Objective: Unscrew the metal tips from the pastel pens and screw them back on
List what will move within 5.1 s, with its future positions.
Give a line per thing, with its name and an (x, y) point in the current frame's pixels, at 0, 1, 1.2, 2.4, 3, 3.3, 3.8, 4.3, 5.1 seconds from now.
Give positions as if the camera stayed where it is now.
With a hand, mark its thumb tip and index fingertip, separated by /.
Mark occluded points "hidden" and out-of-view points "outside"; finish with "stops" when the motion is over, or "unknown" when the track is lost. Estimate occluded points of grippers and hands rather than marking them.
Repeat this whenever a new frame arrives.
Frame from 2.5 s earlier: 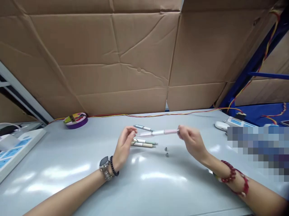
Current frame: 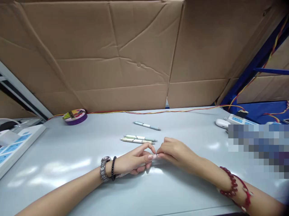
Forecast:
pink pen: (142, 161) (144, 157) (141, 151) (135, 142) stops
blue pen: (147, 125) (147, 125) (147, 125) (146, 126) (146, 144) (144, 151) (137, 155) (137, 153) (142, 152)
metal pen tip: (157, 156) (165, 146) (167, 146) (173, 145) stops
left hand: (157, 154)/(155, 156) (155, 152)/(155, 155) (149, 149)/(153, 151) (152, 157)/(150, 158) (145, 141)/(142, 152) (145, 139)/(141, 149) (152, 151)/(143, 155) (152, 152)/(146, 151) unknown
right hand: (158, 154)/(161, 158) (165, 141)/(175, 152) (172, 131)/(183, 140) (160, 130)/(159, 130) (169, 128)/(176, 142) (158, 137)/(170, 146) (154, 145)/(159, 149) (153, 147)/(159, 148) (153, 153)/(156, 147)

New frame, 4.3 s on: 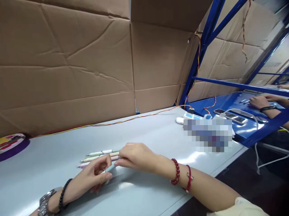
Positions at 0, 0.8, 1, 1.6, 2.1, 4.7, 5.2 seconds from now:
blue pen: (99, 177) (104, 174) (103, 177) (99, 177) (101, 175) (101, 165) (101, 165)
metal pen tip: hidden hidden hidden (120, 155) (117, 156) (132, 155) (132, 155)
right hand: (115, 165)/(124, 163) (113, 173)/(119, 163) (114, 167)/(118, 163) (119, 159)/(119, 156) (117, 157)/(119, 159) (131, 146)/(131, 150) (132, 146)/(131, 151)

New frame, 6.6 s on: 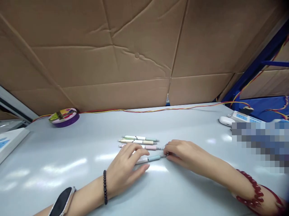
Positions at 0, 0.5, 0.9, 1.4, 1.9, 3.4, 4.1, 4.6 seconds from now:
metal pen tip: (168, 154) (170, 154) (170, 154) (164, 160) (164, 156) (161, 153) (160, 149) (163, 149)
right hand: (171, 154)/(168, 159) (173, 146)/(176, 155) (174, 149)/(174, 153) (170, 157)/(169, 166) (172, 150)/(165, 153) (164, 155)/(159, 153) (165, 152)/(160, 152) (164, 152)/(159, 151)

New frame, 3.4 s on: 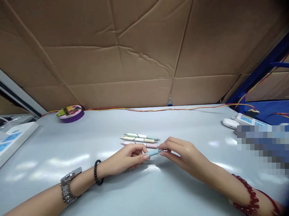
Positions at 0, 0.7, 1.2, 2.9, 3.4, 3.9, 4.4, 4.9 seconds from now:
blue pen: (141, 157) (141, 155) (141, 156) (139, 165) (138, 167) (139, 166) (139, 156) (140, 159)
right hand: (164, 152)/(159, 150) (165, 150)/(160, 149) (164, 149)/(159, 148) (157, 165)/(156, 163) (157, 168)/(156, 165) (157, 166)/(157, 165) (158, 160)/(154, 153) (158, 156)/(164, 160)

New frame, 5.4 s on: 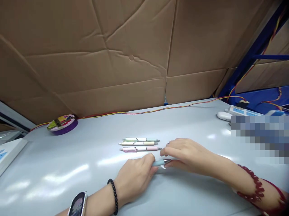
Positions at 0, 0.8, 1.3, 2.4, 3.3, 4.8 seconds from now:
pink pen: (141, 148) (141, 148) (141, 148) (143, 165) (141, 158) (143, 161)
blue pen: (144, 166) (143, 160) (143, 157) (145, 159) stops
metal pen tip: (167, 145) (167, 145) (168, 145) (169, 157) (160, 155) (164, 160)
left hand: (153, 165)/(151, 170) (151, 160)/(152, 165) (149, 156)/(154, 150) (151, 168)/(154, 163) (146, 158)/(152, 159) (151, 160)/(156, 162)
right hand: (165, 163)/(166, 161) (162, 158)/(175, 167) (171, 144)/(169, 148) (172, 160)/(168, 165) (166, 155)/(161, 156) (162, 161)/(171, 166)

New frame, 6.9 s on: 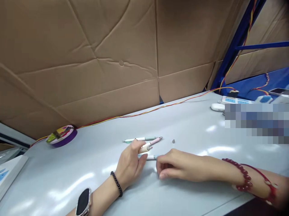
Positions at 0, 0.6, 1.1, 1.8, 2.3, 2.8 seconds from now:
blue pen: (147, 157) (155, 184) (155, 184) (147, 158) (142, 155) (142, 155)
cream pen: (136, 153) (151, 163) (144, 163) (143, 162) (149, 166) (149, 167)
metal pen tip: (170, 144) (165, 143) (173, 205) (167, 167) (164, 143) (166, 141)
left hand: (144, 153)/(147, 147) (153, 152)/(156, 163) (149, 148)/(151, 151) (149, 147)/(151, 151) (151, 152)/(157, 158) (155, 156)/(159, 164)
right hand: (162, 177)/(162, 178) (167, 144)/(163, 143) (183, 204)/outside (168, 162)/(167, 168) (166, 146)/(162, 144) (168, 141)/(165, 143)

